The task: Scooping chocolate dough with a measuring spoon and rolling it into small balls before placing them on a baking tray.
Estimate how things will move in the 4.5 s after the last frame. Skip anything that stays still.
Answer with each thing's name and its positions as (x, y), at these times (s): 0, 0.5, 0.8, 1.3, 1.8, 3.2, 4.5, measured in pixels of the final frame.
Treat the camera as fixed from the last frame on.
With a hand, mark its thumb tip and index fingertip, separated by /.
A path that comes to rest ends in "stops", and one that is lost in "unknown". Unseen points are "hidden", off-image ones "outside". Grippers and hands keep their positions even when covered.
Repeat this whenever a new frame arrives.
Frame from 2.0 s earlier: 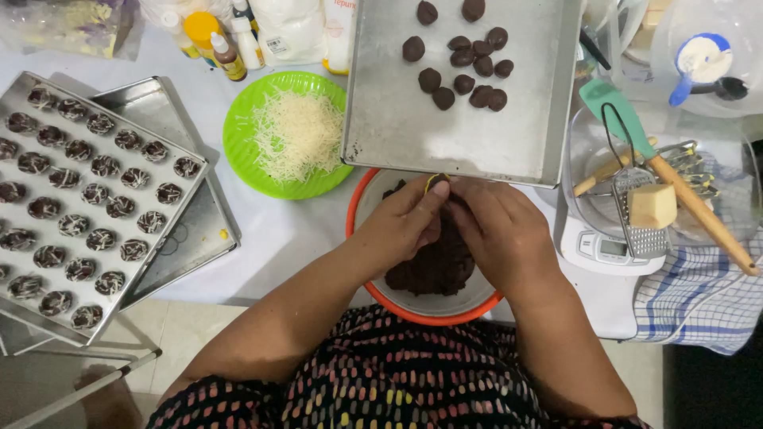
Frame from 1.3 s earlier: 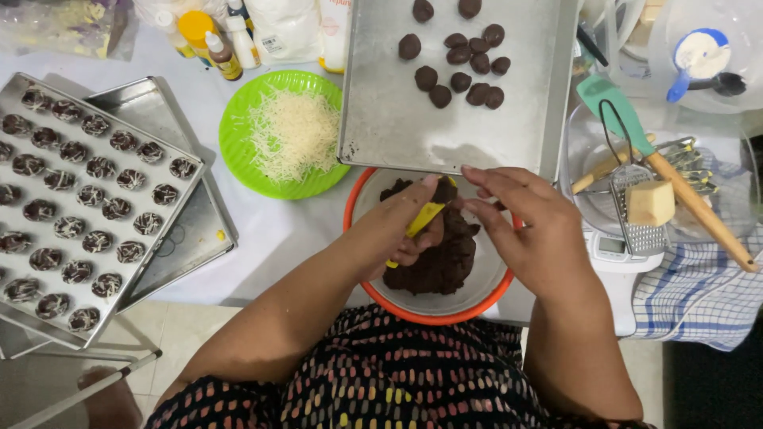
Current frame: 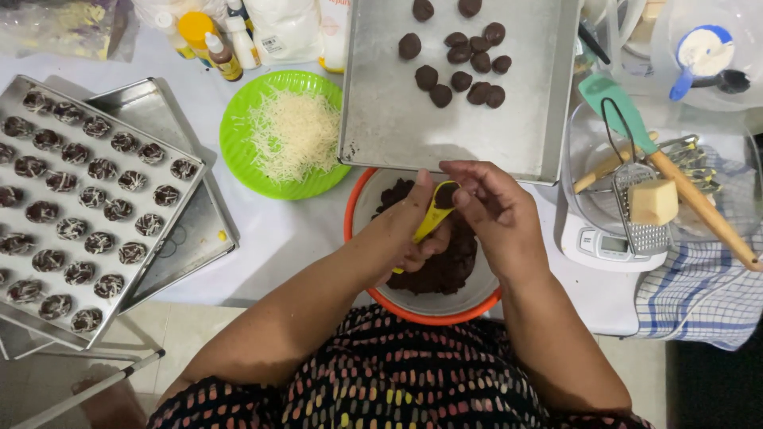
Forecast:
yellow measuring spoon: (429, 219) (429, 221) (434, 220) (431, 220) (429, 223) (412, 204) (407, 190)
chocolate dough ball: (446, 195) (447, 197) (450, 196) (447, 197) (449, 204) (556, 42) (549, 37)
left hand: (428, 164)/(445, 228) (433, 175)/(457, 226) (438, 189)/(462, 198) (441, 171)/(446, 242) (437, 187)/(447, 236) (406, 158)/(450, 182) (402, 161)/(432, 175)
right hand: (449, 187)/(447, 164) (467, 182)/(458, 170) (465, 180)/(453, 181) (482, 170)/(454, 166) (438, 227)/(449, 173) (547, 109)/(573, 55) (444, 217)/(436, 206)

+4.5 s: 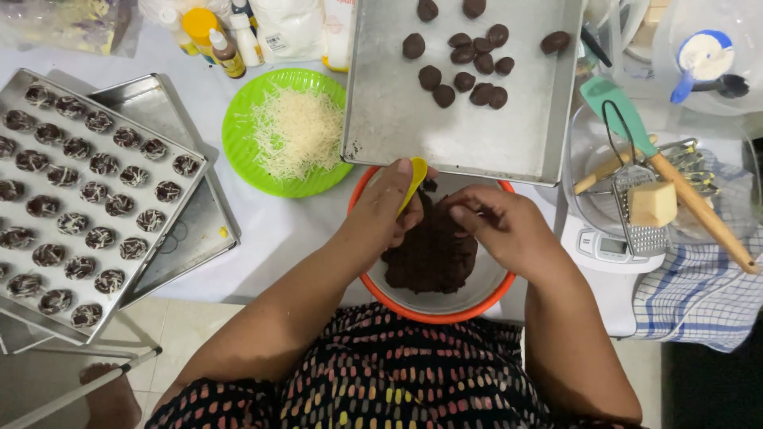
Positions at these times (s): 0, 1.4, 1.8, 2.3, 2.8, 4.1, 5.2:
yellow measuring spoon: (410, 188) (420, 222) (425, 213) (420, 227) (420, 223) (420, 214) (420, 209)
chocolate dough ball: hidden (444, 192) (451, 195) (448, 201) (438, 195) (436, 182) (440, 177)
left hand: (406, 159)/(434, 174) (439, 197)/(448, 191) (449, 192)/(465, 192) (444, 179)/(447, 216) (427, 175)/(442, 217) (430, 169)/(450, 196) (421, 162)/(451, 206)
right hand: (447, 216)/(438, 205) (445, 207)/(449, 183) (458, 204)/(464, 188) (460, 220)/(452, 177) (444, 205)/(440, 186) (439, 204)/(441, 163) (429, 230)/(424, 175)

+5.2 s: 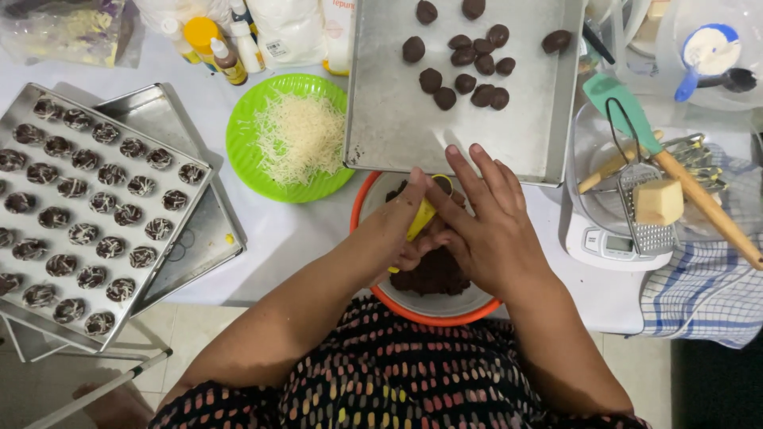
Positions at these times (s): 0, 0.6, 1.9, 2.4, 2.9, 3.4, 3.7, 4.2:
yellow measuring spoon: (421, 217) (427, 219) (420, 212) (397, 193) (398, 198) (417, 201) (424, 229) (427, 229)
chocolate dough ball: (440, 186) (444, 196) (529, 127) (520, 73) stops
chocolate dough ball: hidden hidden hidden hidden hidden (477, 208) (448, 197) (439, 192)
left hand: (421, 171)/(452, 213) (417, 170)/(453, 218) (420, 171)/(456, 200) (393, 151)/(436, 171) (394, 156)/(435, 175) (415, 176)/(435, 181) (427, 180)/(443, 216) (440, 196)/(449, 199)
right hand: (431, 238)/(425, 183) (462, 213)/(485, 158) (529, 132)/(534, 115) (435, 243)/(427, 215) (449, 240)/(434, 227) (465, 217)/(469, 183) (455, 205)/(449, 180) (441, 205)/(443, 195)

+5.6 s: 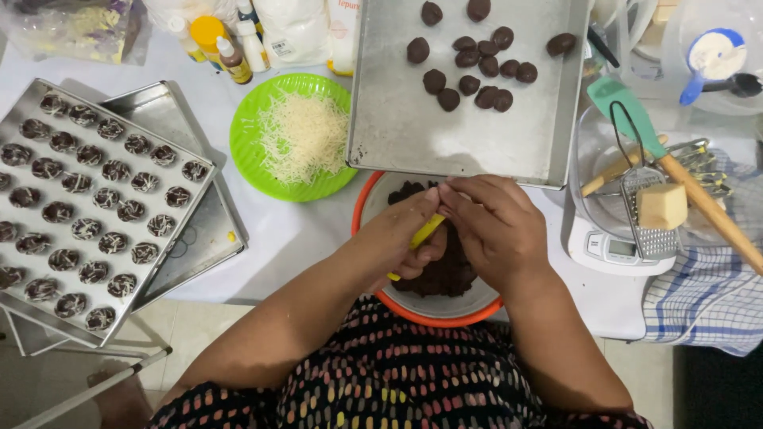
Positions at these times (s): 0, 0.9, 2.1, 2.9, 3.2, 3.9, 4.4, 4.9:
yellow measuring spoon: (426, 229) (426, 225) (426, 231) (430, 228) (432, 227) (424, 217) (403, 198) (408, 204)
chocolate dough ball: hidden (438, 199) (449, 207) (463, 213) (486, 164) (546, 33) (539, 38) (539, 38)
left hand: (437, 187)/(455, 203) (441, 191)/(456, 219) (430, 178)/(445, 237) (443, 217)/(453, 247) (457, 194)/(446, 254) (428, 176)/(454, 214) (400, 156)/(439, 178) (405, 162)/(443, 183)
right hand: (447, 202)/(441, 192) (473, 210)/(478, 206) (447, 211)/(453, 186) (445, 224)/(449, 208) (448, 199)/(443, 185) (557, 94)/(576, 40) (436, 267)/(434, 210) (451, 236)/(442, 229)

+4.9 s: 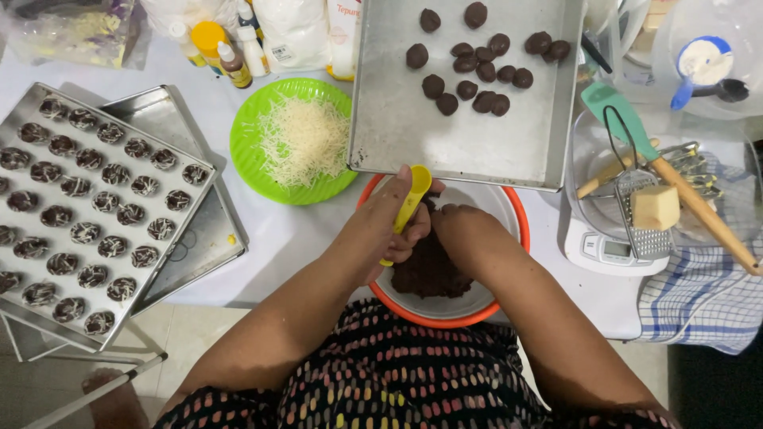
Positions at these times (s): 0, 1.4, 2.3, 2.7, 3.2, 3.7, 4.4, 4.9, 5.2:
yellow measuring spoon: (409, 205) (433, 194) (426, 219) (423, 217) (423, 212) (423, 214) (416, 218) (426, 225) (422, 220)
chocolate dough ball: hidden (444, 191) (442, 191) (438, 187) (436, 185) (437, 184) (428, 190) (445, 203) (455, 209)
left hand: (406, 164)/(443, 185) (447, 191)/(462, 189) (431, 179)/(452, 204) (420, 187)/(444, 203) (420, 168)/(461, 189) (428, 171)/(455, 189) (415, 170)/(444, 219) (434, 180)/(452, 224) (439, 211)/(459, 217)
right hand: (450, 238)/(441, 231) (455, 198)/(445, 190) (444, 197)/(449, 182) (467, 192)/(454, 206) (484, 200)/(473, 172) (485, 197)/(463, 173) (469, 201)/(426, 175) (434, 224)/(449, 183) (445, 212)/(445, 196)

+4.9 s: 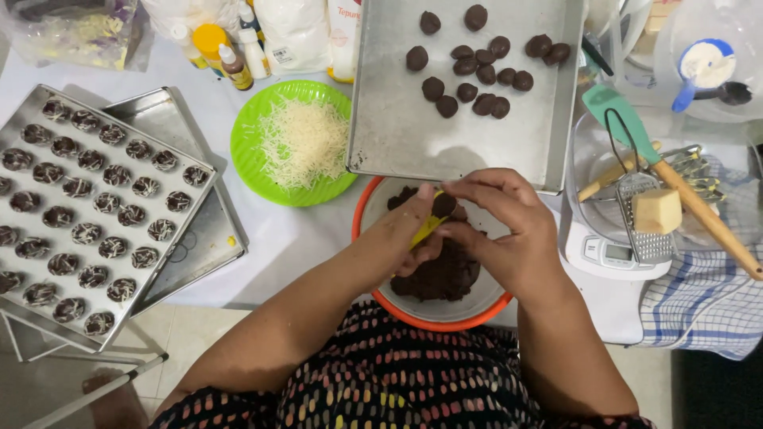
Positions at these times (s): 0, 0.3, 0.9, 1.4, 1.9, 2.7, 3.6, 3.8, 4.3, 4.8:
yellow measuring spoon: (426, 226) (421, 221) (413, 211) (404, 202) (406, 205) (410, 203) (432, 194) (425, 224) (419, 222) (429, 227)
chocolate dough ball: (444, 205) (454, 211) (476, 200) (524, 9) (514, 21) stops
chocolate dough ball: hidden hidden hidden hidden hidden (462, 215) (439, 194) (439, 196) (437, 190) (445, 198)
left hand: (433, 182)/(451, 226) (438, 213)/(458, 218) (410, 167)/(442, 196) (399, 160)/(439, 179) (402, 162)/(439, 182) (408, 170)/(435, 184) (439, 194)/(457, 202) (435, 191)/(456, 200) (425, 180)/(451, 192) (441, 196)/(457, 199)
right hand: (433, 226)/(448, 185) (444, 214)/(445, 198) (464, 206)/(462, 186) (474, 222)/(451, 204) (437, 248)/(438, 217) (474, 227)/(463, 206) (441, 207)/(445, 193) (456, 204)/(462, 187) (465, 208)/(430, 190) (445, 211)/(452, 182)

